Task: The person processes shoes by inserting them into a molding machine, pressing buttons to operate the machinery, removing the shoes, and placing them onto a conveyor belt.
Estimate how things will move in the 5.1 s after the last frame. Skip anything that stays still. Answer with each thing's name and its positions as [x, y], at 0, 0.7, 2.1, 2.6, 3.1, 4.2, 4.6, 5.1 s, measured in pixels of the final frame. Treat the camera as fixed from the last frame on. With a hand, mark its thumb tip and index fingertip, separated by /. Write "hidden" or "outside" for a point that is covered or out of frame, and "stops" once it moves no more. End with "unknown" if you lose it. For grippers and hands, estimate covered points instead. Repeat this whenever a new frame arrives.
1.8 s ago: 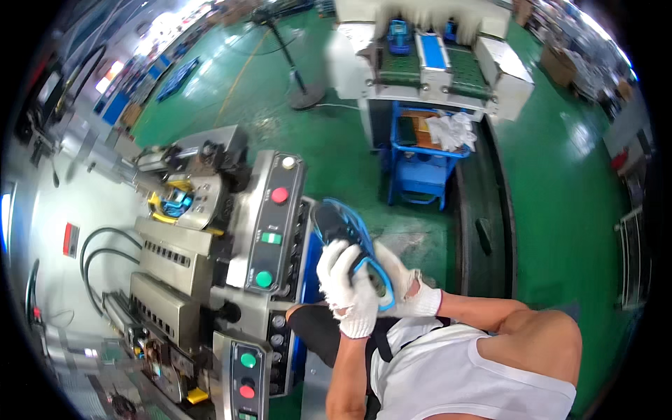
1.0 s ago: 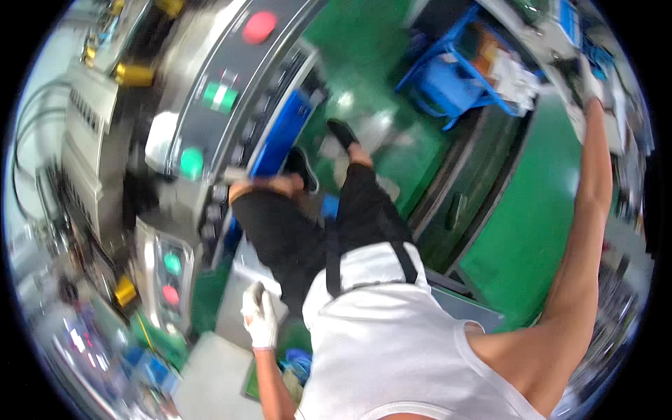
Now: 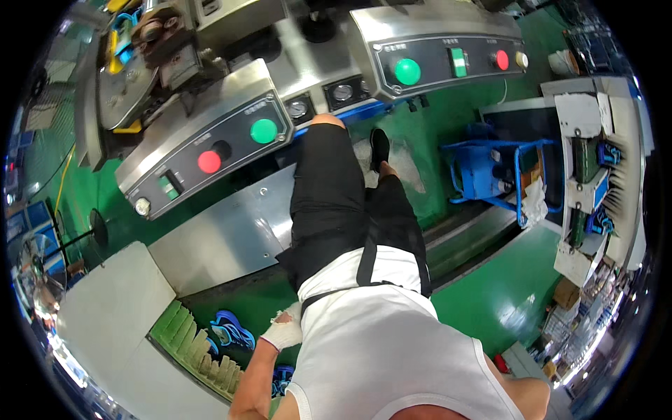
black and blue sneaker: [125, 37] [125, 37] [125, 37] [139, 59] [144, 229] [189, 248] [199, 253] [293, 215]
black and blue sneaker: [232, 332] [232, 332] [329, 216] [360, 212] [286, 143] [155, 23] [125, 36] [125, 36]
left hand: [306, 322]/[304, 303] [338, 331]/[328, 312] [120, 77]/[98, 61] [132, 28]/[109, 35] [139, 261]/[118, 261] [209, 265]/[190, 261] [201, 260]/[186, 256] [271, 221]/[258, 204]
right hand: [427, 309]/[428, 301] [448, 294]/[447, 288] [352, 240]/[339, 201] [377, 239]/[369, 190] [295, 180]/[290, 129] [136, 42]/[152, 23] [246, 161]/[230, 118] [327, 251]/[337, 186]

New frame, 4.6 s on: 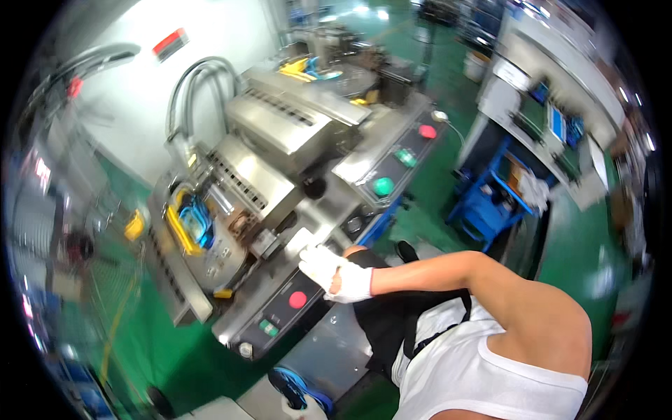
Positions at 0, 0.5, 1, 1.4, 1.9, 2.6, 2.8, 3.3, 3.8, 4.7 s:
black and blue sneaker: [299, 390] [384, 307] [533, 127] [530, 96] [533, 78] stops
black and blue sneaker: [320, 70] [320, 70] [320, 70] [320, 70] [320, 70] [320, 70] [320, 70] [320, 70] [320, 70] [303, 90]
black and blue sneaker: hidden hidden hidden hidden hidden outside outside [382, 419] [398, 233] [454, 213]
left hand: [303, 395]/[287, 397] [356, 325]/[341, 318] [519, 224]/[522, 180] [418, 293]/[401, 273] [357, 352]/[349, 350] outside outside outside [407, 257]/[396, 236] [303, 73]/[299, 67]
right hand: [318, 297]/[295, 271] [404, 323]/[387, 279] [514, 147]/[540, 135] [519, 100]/[528, 109] [441, 215]/[444, 200] [399, 226]/[375, 213] [402, 228]/[378, 215] [397, 286]/[369, 272] [403, 266]/[390, 251] [463, 233]/[465, 238]

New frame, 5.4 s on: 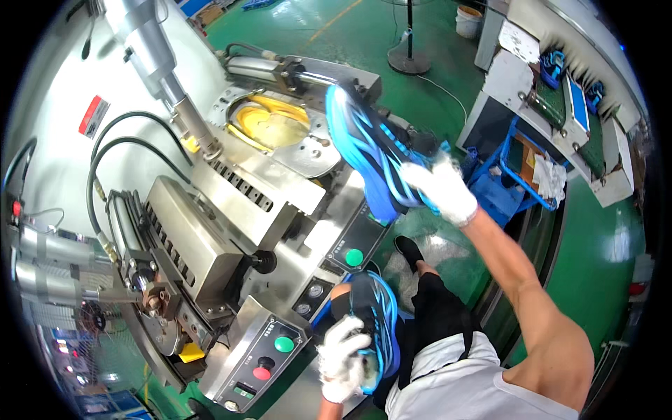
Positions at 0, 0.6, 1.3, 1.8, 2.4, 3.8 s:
black and blue sneaker: [373, 328] [351, 343] [364, 354] [410, 339] [604, 169] [611, 143]
black and blue sneaker: [378, 155] [261, 130] [254, 121] stops
left hand: [361, 351]/[368, 339] [366, 369]/[371, 359] [379, 354]/[384, 341] [397, 335]/[401, 327] [460, 334]/[470, 314] outside
right hand: [399, 168]/[403, 158] [258, 133]/[271, 115] [349, 256]/[329, 228] [425, 369]/[434, 317] [595, 176]/[598, 175] [435, 262]/[428, 238]

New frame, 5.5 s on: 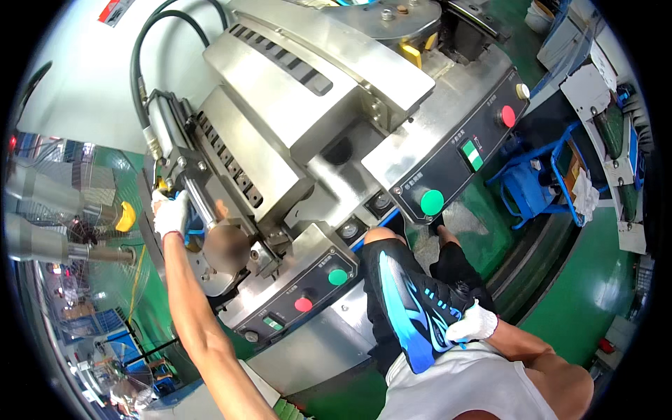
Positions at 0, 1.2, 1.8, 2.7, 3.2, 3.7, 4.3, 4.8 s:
black and blue sneaker: [185, 215] [283, 370] [300, 372] [495, 329] [625, 146] [619, 107] [622, 135] [622, 135]
black and blue sneaker: [422, 312] [198, 192] [181, 220] [181, 220] hidden hidden hidden hidden
left hand: [184, 190]/[163, 190] [315, 367]/[298, 367] [315, 368]/[298, 370] [458, 298]/[458, 278] [468, 296]/[476, 275] [443, 295]/[441, 278] [334, 395]/[329, 394] outside
right hand: [438, 341]/[424, 301] [186, 192]/[188, 175] [285, 342]/[249, 320] [451, 330]/[469, 280] [609, 133]/[619, 146] [607, 112]/[614, 121] [442, 248]/[433, 217] [404, 250]/[379, 232]

